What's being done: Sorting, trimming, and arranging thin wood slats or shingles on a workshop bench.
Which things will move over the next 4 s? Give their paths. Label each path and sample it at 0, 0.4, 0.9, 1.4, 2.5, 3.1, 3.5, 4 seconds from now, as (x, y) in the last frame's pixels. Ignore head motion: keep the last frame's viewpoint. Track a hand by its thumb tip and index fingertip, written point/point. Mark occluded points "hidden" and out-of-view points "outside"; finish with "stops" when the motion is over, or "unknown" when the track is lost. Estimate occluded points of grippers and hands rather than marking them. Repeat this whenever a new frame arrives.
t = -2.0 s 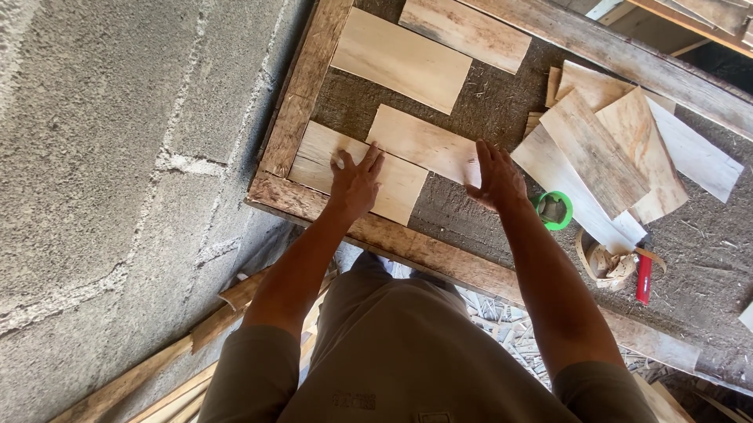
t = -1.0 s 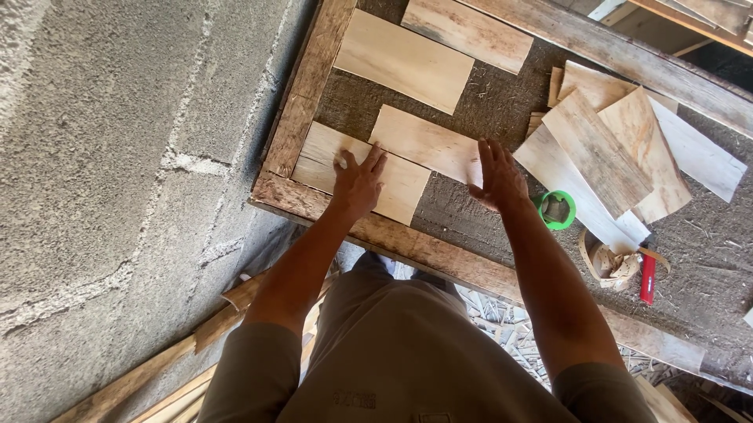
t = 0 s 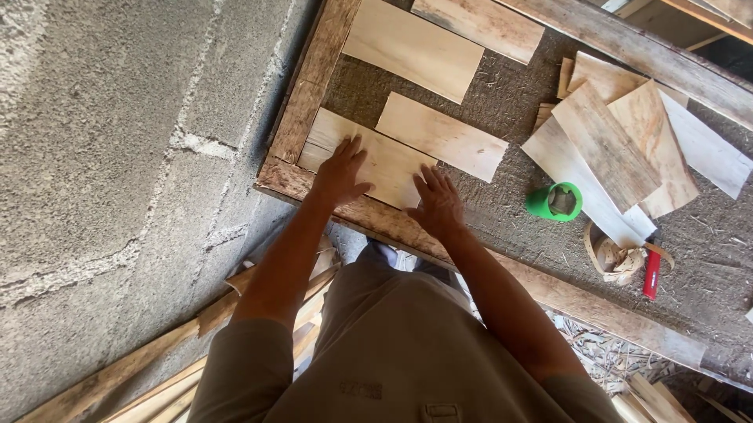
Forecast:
left hand: (371, 188)/(362, 150) (362, 192)/(363, 152) (361, 190)/(364, 153) (364, 184)/(345, 145) (350, 174)/(308, 143) (329, 154)/(301, 132) (317, 145)/(306, 130) (311, 144)/(303, 136)
right hand: (405, 212)/(416, 174) (407, 212)/(415, 174) (406, 212)/(415, 176) (408, 212)/(417, 177) (425, 208)/(422, 183) (412, 221)/(421, 179) (414, 223)/(422, 181) (420, 201)/(433, 171)

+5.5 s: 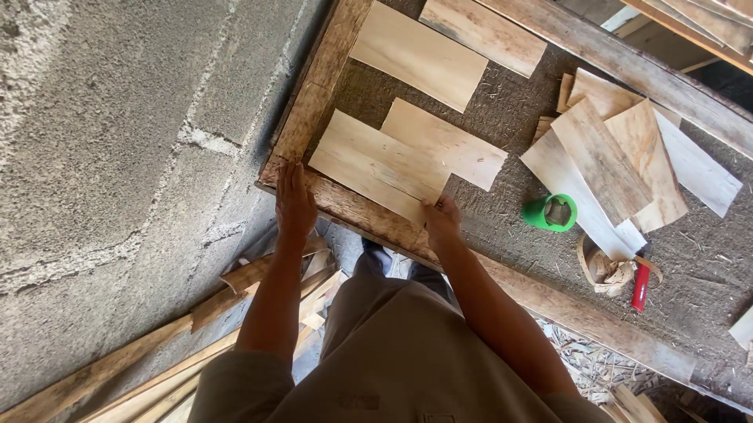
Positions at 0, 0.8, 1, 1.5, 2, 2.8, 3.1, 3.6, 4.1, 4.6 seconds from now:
right hand: (424, 198)/(428, 198) (422, 195)/(423, 198) (422, 195)/(428, 199) (421, 191)/(428, 197) (445, 183)/(453, 179) (460, 178)/(480, 136) (461, 180)/(480, 135) (459, 179)/(480, 133) (458, 182)/(484, 133) (437, 194)/(439, 195)

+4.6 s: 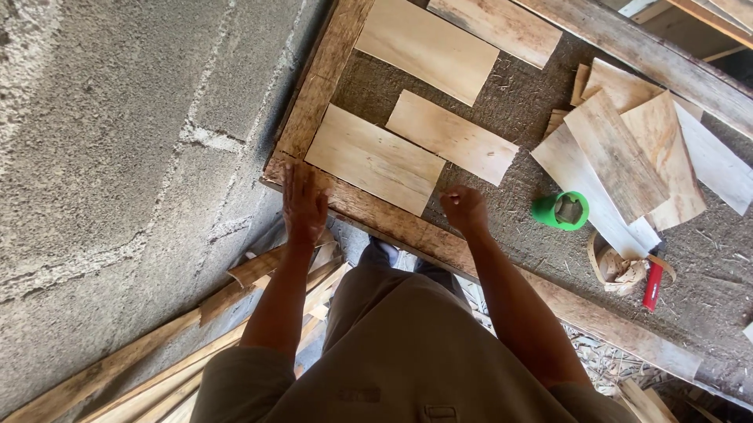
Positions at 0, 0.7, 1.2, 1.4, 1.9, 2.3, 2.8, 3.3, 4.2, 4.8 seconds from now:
small strip of brown paper tape: hidden hidden hidden hidden hidden hidden hidden hidden (582, 261) (567, 231)
left hand: (322, 188)/(310, 167) (345, 198)/(334, 172) (347, 197)/(336, 172) (349, 199)/(335, 171) (420, 226)/(414, 195) (493, 266)/(493, 241) (502, 275)/(500, 252) (508, 275)/(513, 252) (572, 251)/(569, 255) (566, 228)/(554, 227)
right hand: (444, 194)/(446, 195) (427, 199)/(433, 203) (427, 200)/(433, 204) (438, 205)/(440, 207) (534, 263)/(532, 260) (619, 299)/(620, 297) (593, 287)/(601, 282) (616, 279)/(611, 281) (603, 268)/(599, 267) (577, 233)/(583, 230)

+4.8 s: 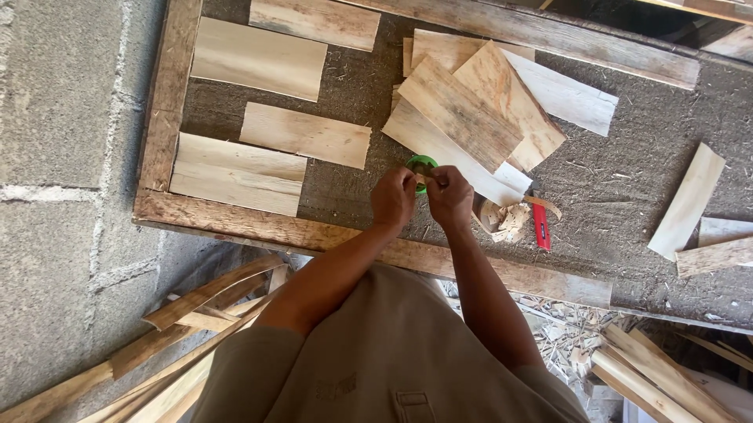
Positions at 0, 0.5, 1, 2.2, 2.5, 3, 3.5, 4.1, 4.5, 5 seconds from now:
small strip of brown paper tape: (422, 180) (431, 179) (434, 173) (419, 174) (407, 170) (350, 183) (316, 186) (284, 194) (288, 183) (300, 173)
left hand: (419, 176)/(412, 180) (424, 174)/(392, 167) (417, 166)/(391, 162) (415, 169)/(409, 150) (402, 169)/(390, 152) (348, 183)/(334, 170) (238, 207)/(205, 208) (237, 210)/(200, 201) (238, 212)/(202, 201) (244, 208)/(199, 202)
right hand: (430, 178)/(436, 173) (431, 180)/(447, 171) (447, 175)/(463, 171) (440, 206)/(421, 172) (436, 185)/(426, 170) (358, 177)/(362, 180) (320, 183)/(323, 183) (280, 194)/(282, 191) (284, 183)/(286, 178) (298, 171)/(303, 172)

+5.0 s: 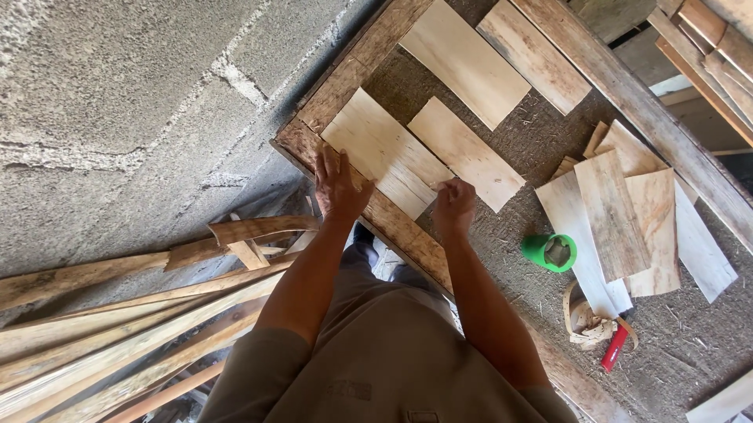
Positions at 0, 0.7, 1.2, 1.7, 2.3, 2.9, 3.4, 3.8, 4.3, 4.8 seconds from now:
small strip of brown paper tape: (442, 186) (451, 190) (449, 186) (385, 149) (323, 131) (327, 128) stops
left hand: (373, 180)/(341, 148) (376, 179)/(343, 147) (376, 179)/(342, 145) (377, 178)/(343, 146) (370, 174)/(339, 140) (364, 174)/(344, 151) (361, 169)/(341, 143) (365, 176)/(339, 141) (371, 171)/(338, 140) (370, 173)/(340, 140)
right hand: (443, 184)/(445, 186) (448, 182)/(448, 185) (448, 184)/(447, 187) (391, 146)/(392, 147) (323, 125)/(331, 125) (324, 125)/(329, 127) (324, 124)/(330, 127) (329, 125)/(333, 124) (320, 123)/(335, 119) (327, 126)/(342, 123)

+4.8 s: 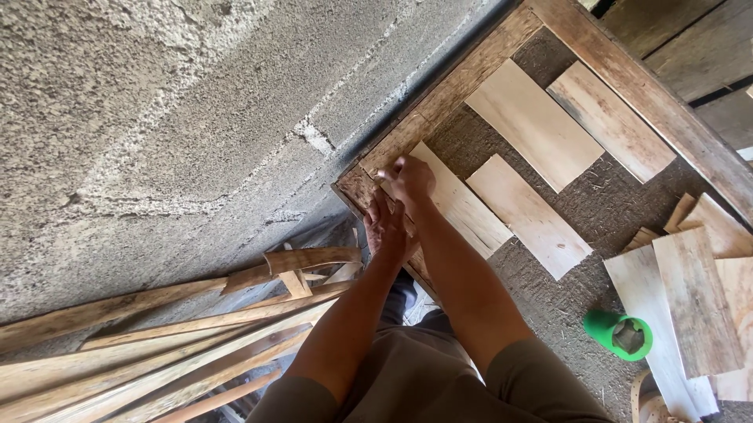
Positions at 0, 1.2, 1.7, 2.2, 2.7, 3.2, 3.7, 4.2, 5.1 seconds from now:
small strip of brown paper tape: (380, 174) (375, 183) (392, 166) (439, 233) (552, 372) (626, 408) hidden hidden hidden
left hand: (421, 230)/(394, 193) (423, 223)/(392, 190) (417, 228)/(395, 197) (421, 232)/(394, 196) (415, 235)/(387, 196) (419, 234)/(381, 188) (421, 225)/(385, 185) (418, 226)/(380, 187) (452, 319)/(452, 271)
right hand: (380, 177)/(395, 174) (373, 181)/(404, 157) (388, 165)/(397, 163) (436, 234)/(441, 228) (541, 356)/(546, 353) (625, 401)/(629, 395) outside outside outside

